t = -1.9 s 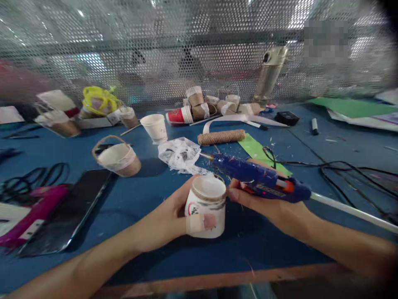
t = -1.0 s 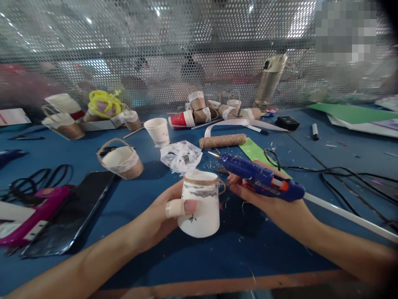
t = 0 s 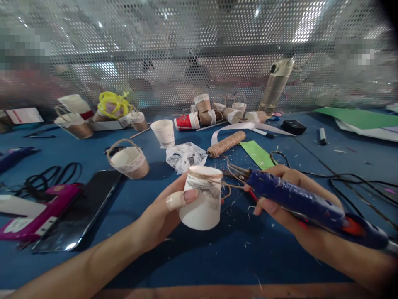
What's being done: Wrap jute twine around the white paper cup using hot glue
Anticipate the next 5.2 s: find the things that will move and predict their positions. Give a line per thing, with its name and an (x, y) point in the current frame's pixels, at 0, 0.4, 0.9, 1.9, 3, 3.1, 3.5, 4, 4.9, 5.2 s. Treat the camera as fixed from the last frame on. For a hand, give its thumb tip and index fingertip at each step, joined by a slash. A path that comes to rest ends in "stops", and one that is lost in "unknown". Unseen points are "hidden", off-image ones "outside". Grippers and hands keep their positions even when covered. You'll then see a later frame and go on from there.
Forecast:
white paper cup with twine band: (201, 199) (200, 200) (199, 198) (199, 191) (198, 191) (200, 193) (200, 194) stops
blue hot glue gun: (306, 207) (298, 212) (295, 218) (294, 231) (292, 233) (294, 241) (292, 228) (291, 228) (296, 233) (295, 232)
left hand: (198, 192)/(215, 179) (201, 199)/(214, 180) (205, 204)/(207, 178) (213, 203)/(202, 174) (212, 205)/(204, 174) (214, 204)/(204, 176) (215, 204)/(206, 177) (211, 205)/(208, 179) (208, 213)/(211, 185) (208, 209)/(211, 184)
right hand: (261, 203)/(272, 208) (259, 209)/(278, 215) (260, 209)/(285, 219) (261, 213)/(282, 220) (263, 199)/(282, 219) (262, 202)/(281, 222) (261, 205)/(279, 217) (266, 200)/(280, 218) (265, 199)/(283, 220) (266, 203)/(283, 222)

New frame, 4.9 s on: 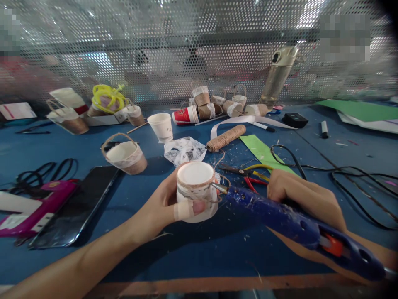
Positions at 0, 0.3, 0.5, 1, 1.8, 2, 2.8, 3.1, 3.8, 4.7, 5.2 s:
white paper cup with twine band: (197, 191) (196, 191) (199, 192) (198, 189) (199, 187) (202, 190) (207, 194) (207, 194) (210, 199) (212, 200) (211, 204)
blue hot glue gun: (297, 227) (296, 226) (295, 231) (295, 225) (299, 207) (283, 201) (277, 189) (275, 184) (273, 182) (270, 184) (269, 181)
left hand: (207, 207)/(210, 179) (207, 203)/(210, 178) (212, 203)/(211, 179) (213, 201)/(209, 177) (212, 195)/(205, 174) (218, 198)/(210, 175) (225, 204)/(215, 181) (224, 208)/(216, 181) (226, 210)/(218, 183) (228, 216)/(220, 184) (224, 213)/(223, 189)
right hand: (265, 193)/(284, 214) (266, 197)/(283, 216) (265, 199)/(283, 217) (263, 193)/(284, 214) (257, 197)/(271, 205) (240, 209)/(255, 203) (237, 200)/(246, 195) (236, 196)/(245, 197) (235, 198)/(243, 196) (240, 197)/(246, 194) (237, 193)/(244, 187)

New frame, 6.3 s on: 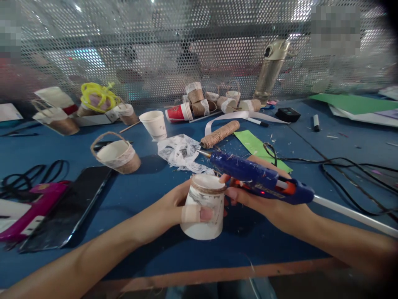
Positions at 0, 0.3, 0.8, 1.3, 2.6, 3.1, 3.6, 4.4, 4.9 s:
white paper cup with twine band: (203, 206) (208, 200) (193, 188) (189, 184) (193, 184) (191, 183) (191, 184) (194, 186) (193, 187)
blue hot glue gun: (258, 177) (264, 181) (264, 179) (298, 179) (261, 199) (256, 204) (260, 199) (263, 204) (266, 201)
jute twine spool: (220, 134) (220, 134) (220, 134) (213, 131) (207, 134) stops
left hand: (214, 213)/(221, 189) (223, 217)/(221, 181) (203, 195)/(205, 173) (194, 193)/(203, 168) (202, 192)/(199, 168) (200, 190)/(198, 169) (202, 191)/(195, 169) (203, 199)/(202, 172) (199, 196)/(202, 170)
right hand: (226, 196)/(231, 180) (230, 195)/(235, 182) (234, 186)/(237, 177) (246, 197)/(252, 187) (252, 194)/(264, 193) (248, 191)/(263, 197) (256, 195)/(265, 194) (254, 192)/(268, 198) (257, 193)/(271, 196)

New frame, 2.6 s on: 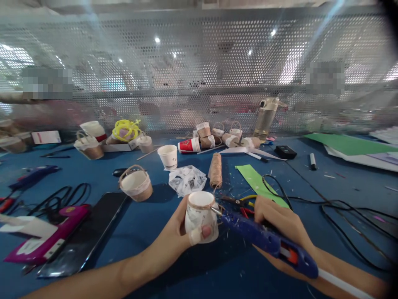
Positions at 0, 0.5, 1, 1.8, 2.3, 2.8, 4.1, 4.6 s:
white paper cup with twine band: (201, 217) (200, 215) (200, 216) (202, 219) (202, 220) (201, 223) (204, 225) (203, 222)
blue hot glue gun: (264, 239) (259, 243) (263, 239) (266, 244) (269, 241) (269, 245) (278, 228) (249, 219)
left hand: (210, 226)/(207, 201) (209, 224)/(206, 202) (210, 225)/(204, 201) (211, 233)/(210, 204) (207, 229)/(209, 203) (209, 233)/(210, 207) (210, 234)/(213, 211) (214, 229)/(210, 208)
right hand: (256, 232)/(266, 233) (251, 229)/(265, 237) (259, 234)/(266, 234) (257, 230)/(269, 238) (260, 232)/(272, 236) (260, 233)/(271, 240) (258, 226)/(269, 233) (223, 224)/(226, 217)

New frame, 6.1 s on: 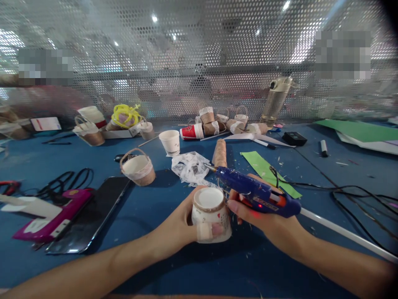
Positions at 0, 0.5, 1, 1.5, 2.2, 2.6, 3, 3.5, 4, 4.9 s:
white paper cup with twine band: (211, 214) (212, 216) (210, 216) (214, 217) (206, 214) (203, 210) (202, 213) (204, 208) (204, 204) (204, 203)
blue hot glue gun: (256, 192) (256, 192) (255, 188) (255, 188) (278, 209) (289, 219) (287, 222) (287, 228) (284, 225) (283, 230)
left hand: (222, 229)/(218, 198) (222, 234)/(219, 202) (214, 224)/(217, 196) (217, 224)/(223, 198) (205, 212)/(220, 197) (201, 206)/(217, 194) (197, 211)/(217, 196) (203, 210)/(211, 191) (204, 207)/(208, 186) (211, 209)/(210, 183)
right hand: (228, 203)/(238, 204) (228, 203)/(238, 205) (229, 198)/(237, 201) (231, 200)/(238, 201) (244, 212)/(252, 212) (263, 219)/(276, 220) (260, 218)/(278, 221) (264, 212)/(281, 224) (265, 208)/(279, 222) (264, 211)/(279, 225)

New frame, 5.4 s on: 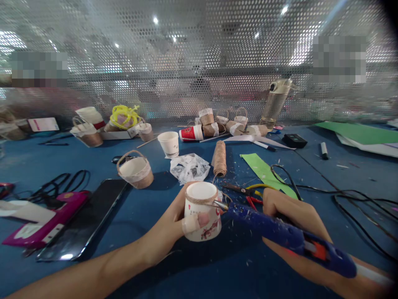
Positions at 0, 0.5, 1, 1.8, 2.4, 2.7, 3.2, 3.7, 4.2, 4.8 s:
white paper cup with twine band: (202, 211) (203, 210) (204, 212) (203, 212) (208, 212) (211, 215) (211, 214) (212, 216) (213, 219) (214, 221)
blue hot glue gun: (284, 235) (283, 236) (284, 237) (282, 235) (274, 214) (268, 215) (277, 222) (271, 209) (266, 207) (264, 207)
left hand: (205, 217)/(210, 194) (211, 216)/(214, 194) (210, 219)/(214, 195) (210, 215)/(215, 197) (218, 215)/(216, 196) (226, 222)/(221, 199) (225, 221)/(218, 199) (226, 226)/(222, 199) (227, 230)/(222, 202) (228, 236)/(223, 203)
right hand: (265, 229)/(282, 232) (261, 215)/(280, 231) (267, 229)/(283, 233) (263, 226)/(282, 231) (240, 222)/(247, 212) (236, 220)/(239, 211) (240, 222)/(246, 217) (237, 217)/(245, 212) stops

